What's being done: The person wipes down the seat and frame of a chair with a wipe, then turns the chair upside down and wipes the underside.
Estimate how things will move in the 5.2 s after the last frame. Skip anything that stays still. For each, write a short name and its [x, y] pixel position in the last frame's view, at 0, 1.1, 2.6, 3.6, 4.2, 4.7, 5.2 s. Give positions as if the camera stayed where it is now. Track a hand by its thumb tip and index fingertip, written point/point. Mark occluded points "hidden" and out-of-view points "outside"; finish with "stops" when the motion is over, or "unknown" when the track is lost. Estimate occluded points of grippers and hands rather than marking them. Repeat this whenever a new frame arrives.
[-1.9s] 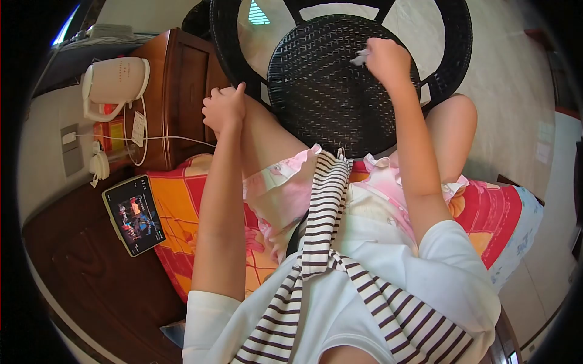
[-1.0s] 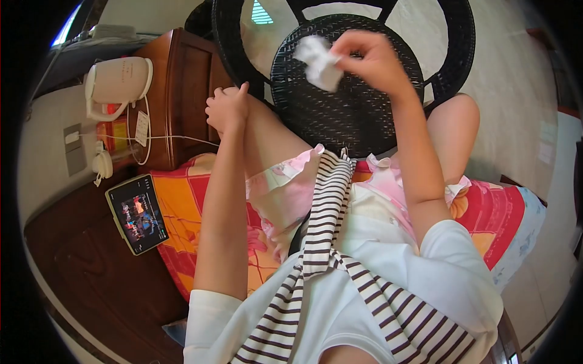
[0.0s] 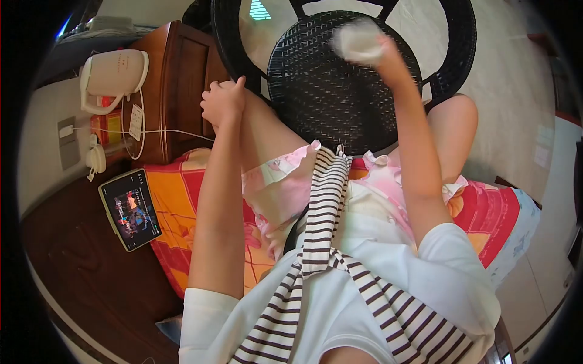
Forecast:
white wipe: [357, 42] [341, 67] [363, 47] [357, 57] [377, 52] [379, 39] [309, 94]
right hand: [359, 56]/[355, 51] [349, 64]/[351, 62] [365, 34]/[366, 32] [365, 36]/[360, 33] [376, 41]/[379, 42] [361, 43]/[362, 47] [297, 119]/[300, 109]

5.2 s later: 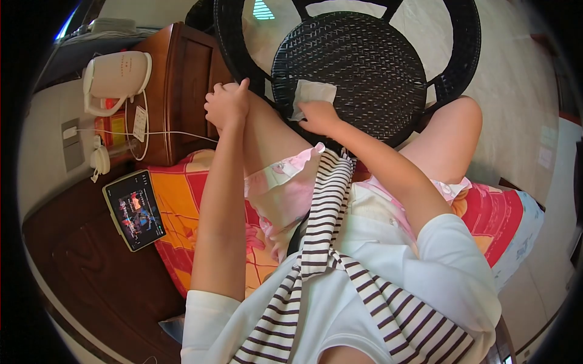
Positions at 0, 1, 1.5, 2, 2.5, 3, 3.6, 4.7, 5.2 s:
white wipe: [312, 96] [368, 85] [365, 87] [366, 86] [371, 81] [336, 69] [292, 59] [344, 44] [320, 81]
right hand: [301, 121]/[304, 111] [355, 80]/[361, 100] [375, 70]/[371, 88] [366, 58]/[371, 83] [355, 67]/[380, 58] unknown

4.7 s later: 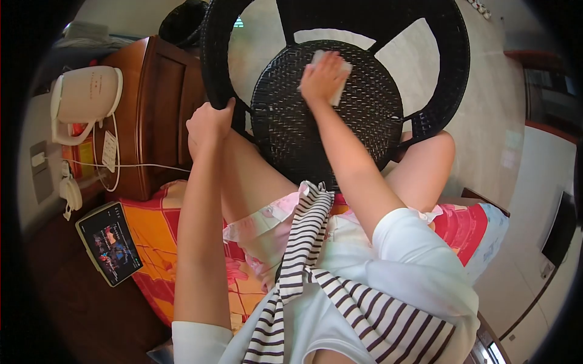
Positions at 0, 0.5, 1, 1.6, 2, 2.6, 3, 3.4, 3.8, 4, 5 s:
white wipe: [329, 76] [302, 117] [386, 119] [294, 130] [354, 131] [289, 146] [310, 156] [327, 135] [341, 159] [353, 152] [377, 139]
right hand: [312, 66]/[334, 53] [281, 127]/[277, 107] [378, 108]/[397, 100] [272, 140]/[271, 118] [337, 128]/[343, 109] [272, 166]/[264, 146] [298, 176]/[285, 162] [305, 145]/[303, 125] [317, 159]/[335, 142] [332, 146]/[353, 135] [363, 128]/[387, 127]

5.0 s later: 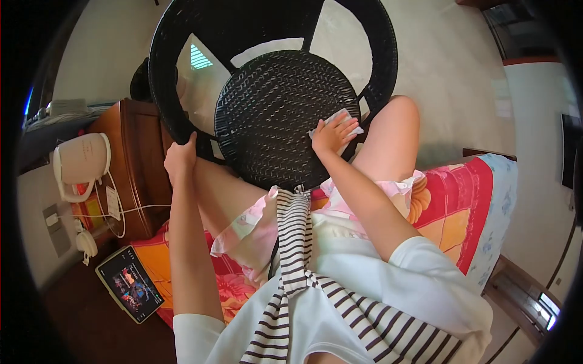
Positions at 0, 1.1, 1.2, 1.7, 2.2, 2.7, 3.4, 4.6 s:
white wipe: [338, 126] [388, 63] [387, 61] outside outside [159, 84] outside [368, 9]
black wicker chair: [285, 107] [283, 96] [283, 96] [280, 92] [272, 94] stops
right hand: [321, 121]/[344, 112] [377, 67]/[394, 56] [377, 63]/[392, 57] outside outside [146, 127]/[160, 112] outside outside/[375, 6]

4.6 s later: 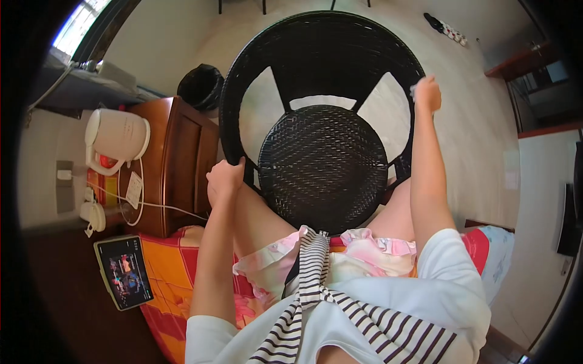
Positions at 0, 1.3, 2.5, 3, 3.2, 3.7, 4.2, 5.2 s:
white wipe: [416, 90] [230, 155] [337, 30] [417, 107] [422, 134] [403, 170] [361, 128] [339, 62]
left hand: [245, 159]/[230, 167] [251, 201]/[206, 189] [233, 175]/[223, 169] [231, 174]/[223, 169] unknown
right hand: [431, 76]/[422, 88] [227, 184]/[227, 178] [306, 23]/[335, 12] [398, 99]/[417, 90] [402, 126]/[421, 118] [391, 174]/[397, 161] [375, 125]/[371, 118] [341, 73]/[324, 61]

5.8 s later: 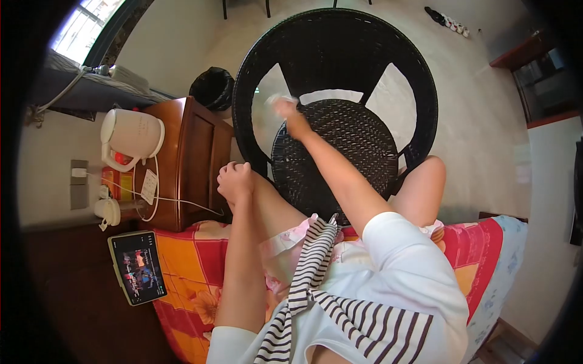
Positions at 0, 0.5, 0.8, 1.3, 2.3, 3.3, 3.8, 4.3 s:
white wipe: [281, 101] [321, 185] [374, 130] [319, 191] [391, 162] [392, 159] [390, 143] [378, 142]
left hand: [245, 165]/[234, 164] [247, 166]/[234, 164] [251, 169]/[238, 164] [263, 170]/[245, 166] [262, 166]/[248, 164] stops
right hand: [288, 119]/[277, 108] [331, 195]/[319, 190] [369, 145]/[366, 133] [326, 204]/[311, 197] [377, 170]/[384, 162] [378, 165]/[383, 154] [381, 148]/[387, 138] [373, 151]/[375, 139]

